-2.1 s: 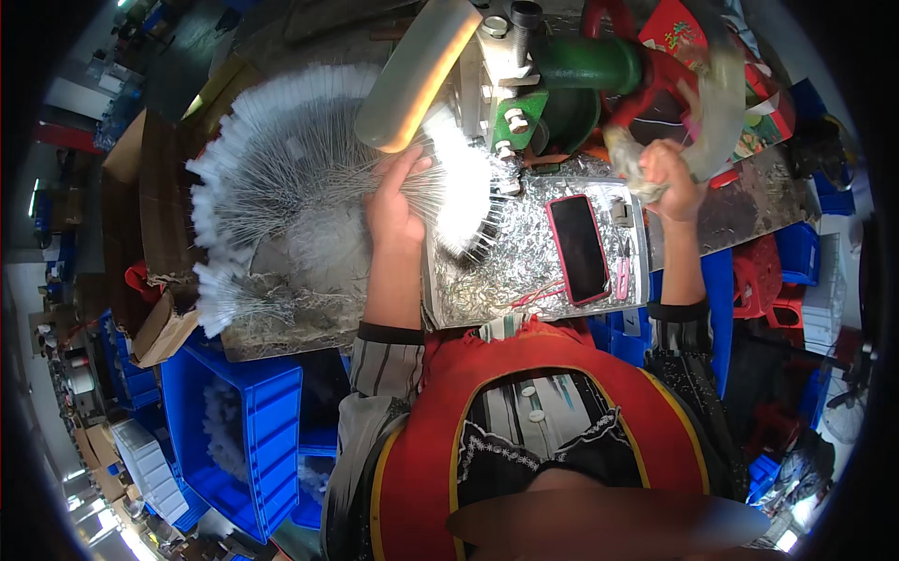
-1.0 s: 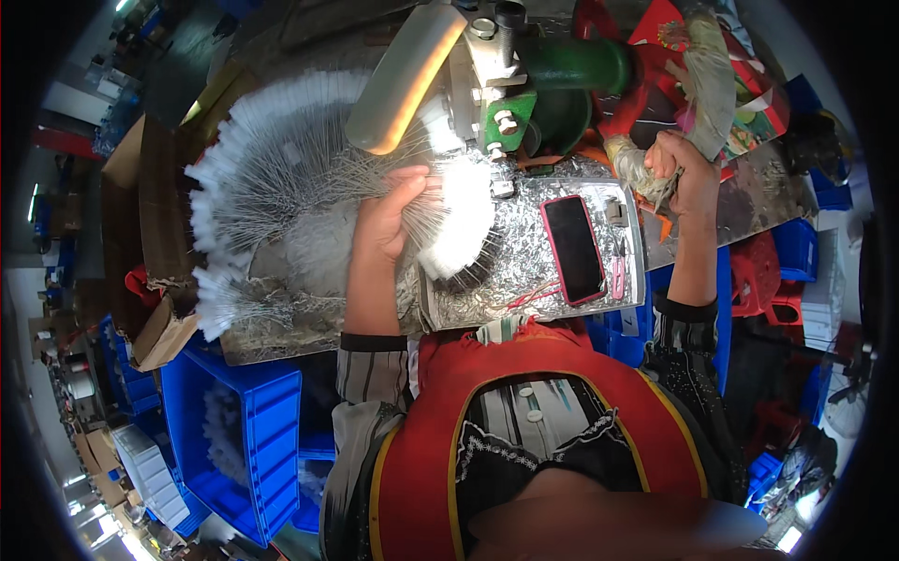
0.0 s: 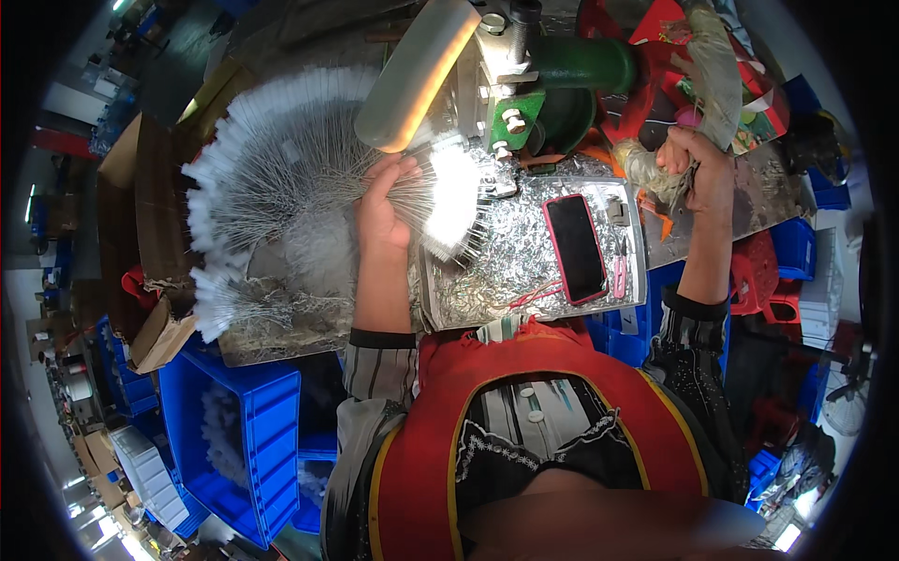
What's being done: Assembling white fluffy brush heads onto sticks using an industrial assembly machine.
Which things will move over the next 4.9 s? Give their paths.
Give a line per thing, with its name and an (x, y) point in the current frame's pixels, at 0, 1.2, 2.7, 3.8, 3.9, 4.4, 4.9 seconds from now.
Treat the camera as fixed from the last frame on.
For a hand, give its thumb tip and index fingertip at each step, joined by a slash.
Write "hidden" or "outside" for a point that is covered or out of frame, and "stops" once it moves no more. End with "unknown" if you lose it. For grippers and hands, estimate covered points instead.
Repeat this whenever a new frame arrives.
red press handwheel with cloth-wrapped handle: (709, 91) (710, 94) (710, 96) (707, 112) (709, 112) (710, 95) (713, 109)
right hand: (677, 129)/(681, 152) (676, 132)/(680, 155) (670, 136)/(673, 155) (657, 144)/(664, 170) (657, 144)/(664, 172) (674, 132)/(679, 152) (663, 143)/(668, 167)

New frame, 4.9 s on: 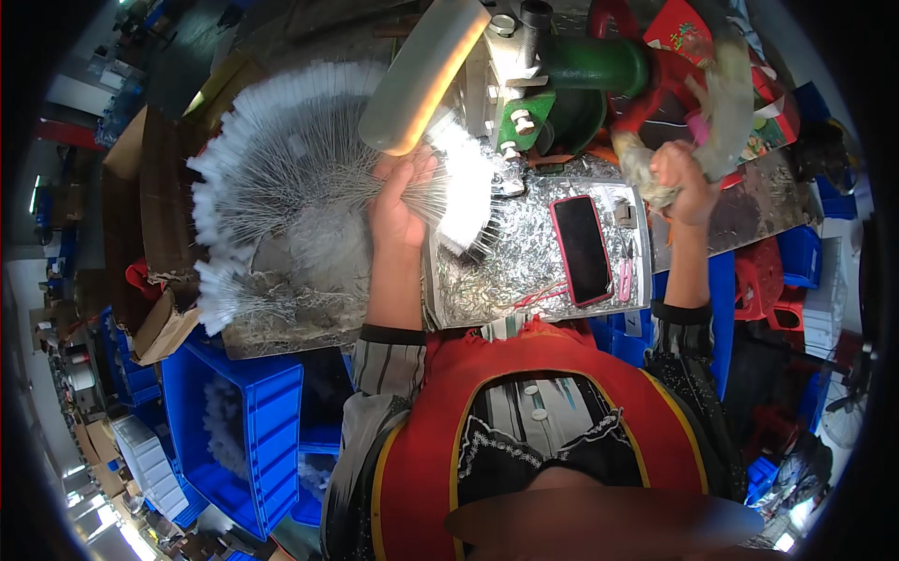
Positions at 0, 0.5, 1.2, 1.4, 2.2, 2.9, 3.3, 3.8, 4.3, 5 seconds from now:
red press handwheel with cloth-wrapped handle: (721, 112) (721, 93) (713, 130) (715, 131) (716, 97) (718, 100) (718, 124) (715, 130) (718, 91) (720, 94)
left hand: (406, 164)/(402, 145) (403, 162)/(393, 145) (427, 181)/(428, 169) (418, 176)/(423, 163) (400, 164)/(403, 153) (401, 158)/(400, 148) (399, 155)/(400, 146) (416, 177)/(420, 165) (408, 168)/(411, 154) (407, 159)/(415, 147)
right hand: (670, 146)/(674, 170) (684, 133)/(690, 161) (652, 150)/(650, 173) (654, 151)/(650, 172) (679, 137)/(680, 156) (680, 138)/(684, 163) (658, 148)/(658, 173) (653, 150)/(651, 174) (682, 132)/(687, 160) (682, 135)/(686, 160)

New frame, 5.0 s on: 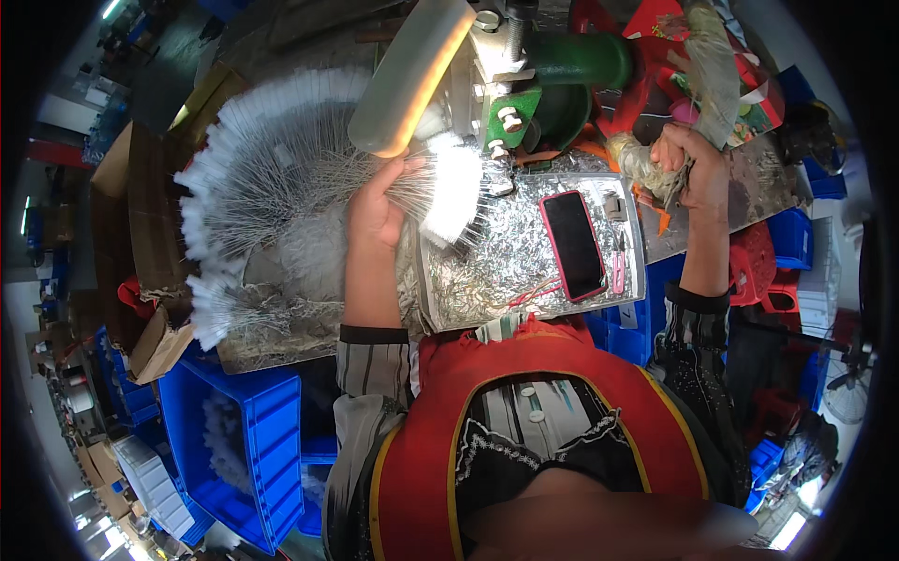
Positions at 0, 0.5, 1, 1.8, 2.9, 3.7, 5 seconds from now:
red press handwheel with cloth-wrapped handle: (708, 84) (708, 102) (706, 90) (708, 93) (705, 117) (707, 94) (705, 89)
left hand: (397, 161)/(404, 149) (394, 164)/(397, 148) (394, 165)/(392, 149) (390, 164)/(383, 147) (395, 162)/(389, 149) (406, 178)/(404, 151) unknown
right hand: (671, 127)/(677, 151) (660, 139)/(663, 162) (669, 131)/(672, 154) (664, 131)/(669, 155) (650, 142)/(649, 159) (667, 132)/(669, 153) (667, 131)/(670, 152)

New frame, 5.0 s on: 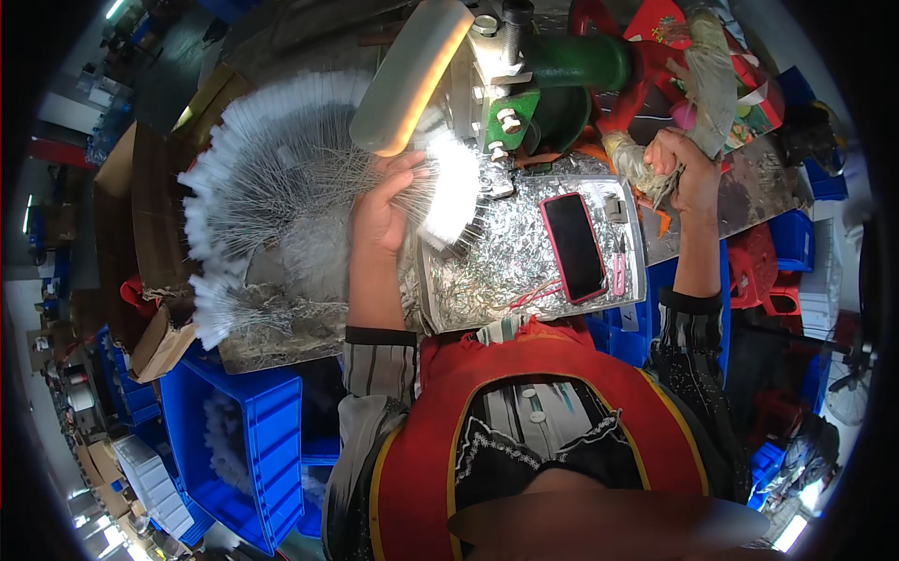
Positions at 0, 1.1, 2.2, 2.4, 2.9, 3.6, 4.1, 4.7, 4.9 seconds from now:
red press handwheel with cloth-wrapped handle: (704, 90) (705, 84) (704, 102) (707, 103) (704, 86) (707, 92) (707, 115) (703, 86) (706, 118)
right hand: (666, 133)/(669, 153) (669, 128)/(673, 152) (656, 134)/(661, 157) (657, 140)/(659, 162) (670, 126)/(679, 156) (666, 133)/(667, 153) (655, 142)/(653, 160) (667, 129)/(671, 154) (652, 144)/(654, 167)

